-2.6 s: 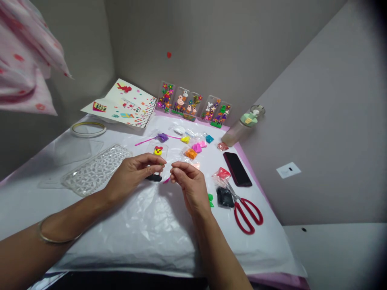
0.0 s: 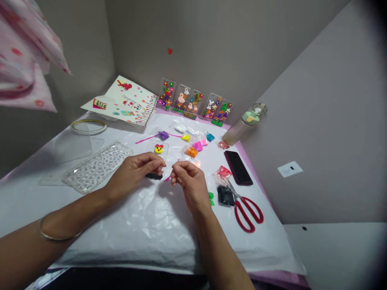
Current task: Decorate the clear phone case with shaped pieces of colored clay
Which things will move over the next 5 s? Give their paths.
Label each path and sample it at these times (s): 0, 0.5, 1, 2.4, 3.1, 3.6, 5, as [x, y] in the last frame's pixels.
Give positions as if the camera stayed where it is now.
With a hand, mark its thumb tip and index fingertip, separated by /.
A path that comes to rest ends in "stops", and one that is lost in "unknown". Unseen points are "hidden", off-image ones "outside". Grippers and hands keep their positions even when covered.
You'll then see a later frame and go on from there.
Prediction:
left hand: [166, 161]/[164, 168] [166, 166]/[165, 169] [166, 170]/[163, 168] [147, 150]/[147, 151] [146, 153]/[147, 155] [147, 154]/[148, 157] [141, 153]/[146, 158]

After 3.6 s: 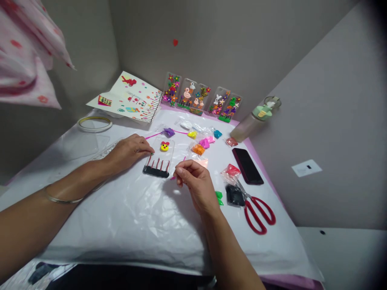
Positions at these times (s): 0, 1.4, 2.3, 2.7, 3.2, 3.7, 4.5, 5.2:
bag of green clay: [219, 197] [219, 197] [219, 197] [219, 197] [219, 197] [219, 197] [219, 197] [210, 195]
left hand: [153, 151]/[154, 155] [147, 151]/[152, 155] [147, 152]/[150, 155] [146, 150]/[149, 151] [145, 152]/[149, 156] [147, 150]/[149, 153] [168, 177]/[168, 174] [164, 171]/[166, 175]
right hand: [176, 168]/[177, 170] [178, 167]/[179, 169] [178, 167]/[180, 169] [179, 167]/[180, 169] [179, 166]/[180, 169] [179, 166]/[180, 169] [167, 171]/[169, 178] [215, 193]/[214, 197]

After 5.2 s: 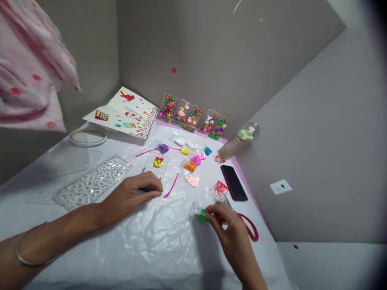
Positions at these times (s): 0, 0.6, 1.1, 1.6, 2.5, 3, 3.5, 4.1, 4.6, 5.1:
bag of green clay: [202, 215] [184, 219] [168, 227] [169, 224] [171, 227] [161, 224] [165, 232] [159, 235] [157, 235] [163, 231]
left hand: [160, 192]/[161, 196] [166, 207]/[166, 213] [166, 218]/[164, 221] [167, 216]/[169, 223] [167, 208]/[161, 210] [166, 198]/[165, 204] [162, 212]/[161, 212] [160, 210]/[160, 215] [158, 215]/[157, 220] [162, 200]/[160, 204]
right hand: [206, 213]/[205, 216] [192, 218]/[181, 216] [175, 219]/[167, 220] [179, 216]/[172, 211] [177, 209]/[178, 216] [165, 211]/[170, 210] [167, 216]/[171, 209] [160, 218]/[165, 210] [160, 220]/[162, 211] [170, 211]/[173, 205]

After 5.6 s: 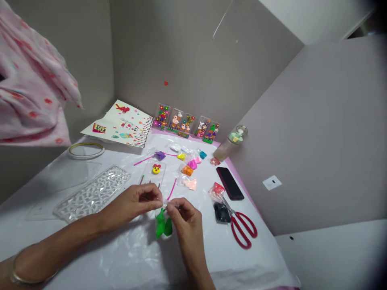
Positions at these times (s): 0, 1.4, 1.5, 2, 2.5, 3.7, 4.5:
bag of green clay: [163, 223] [167, 224] [166, 227] [208, 174] hidden [198, 181] [198, 181]
bag of orange clay: [187, 170] [187, 170] [187, 170] [187, 170] [187, 170] [161, 190] [165, 218]
left hand: [164, 205]/[159, 207] [165, 206]/[161, 216] [166, 207]/[160, 217] [147, 168]/[147, 174] [143, 166]/[147, 174] [158, 192]/[159, 194] [155, 228]/[152, 229]
right hand: [167, 204]/[166, 210] [176, 207]/[170, 215] [178, 209]/[170, 215] [216, 167]/[211, 163] [190, 171]/[189, 167] [167, 190]/[162, 191] [166, 218]/[164, 219]

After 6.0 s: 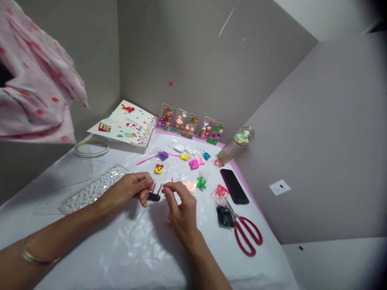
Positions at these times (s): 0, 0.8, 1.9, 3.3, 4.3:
bag of orange clay: [170, 221] hidden [175, 218] [172, 213] [170, 217]
left hand: [158, 179]/[151, 192] [154, 172]/[153, 181] [164, 204]/[163, 206] [168, 204]/[165, 203] [167, 201]/[166, 204]
right hand: [167, 188]/[161, 191] [163, 190]/[159, 191] [174, 225]/[175, 200] [169, 210]/[167, 202] [171, 203]/[165, 202]

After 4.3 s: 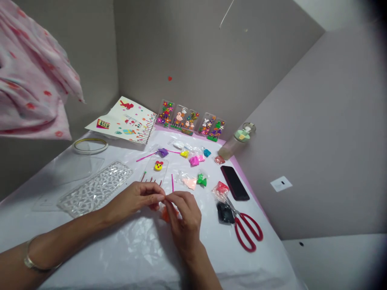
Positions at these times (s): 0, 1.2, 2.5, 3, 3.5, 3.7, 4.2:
right hand: [170, 200]/[164, 199] [228, 181]/[240, 174] [239, 184]/[239, 174] [245, 185]/[245, 173] [238, 186]/[234, 173] [240, 186]/[236, 174] [242, 190]/[238, 177]

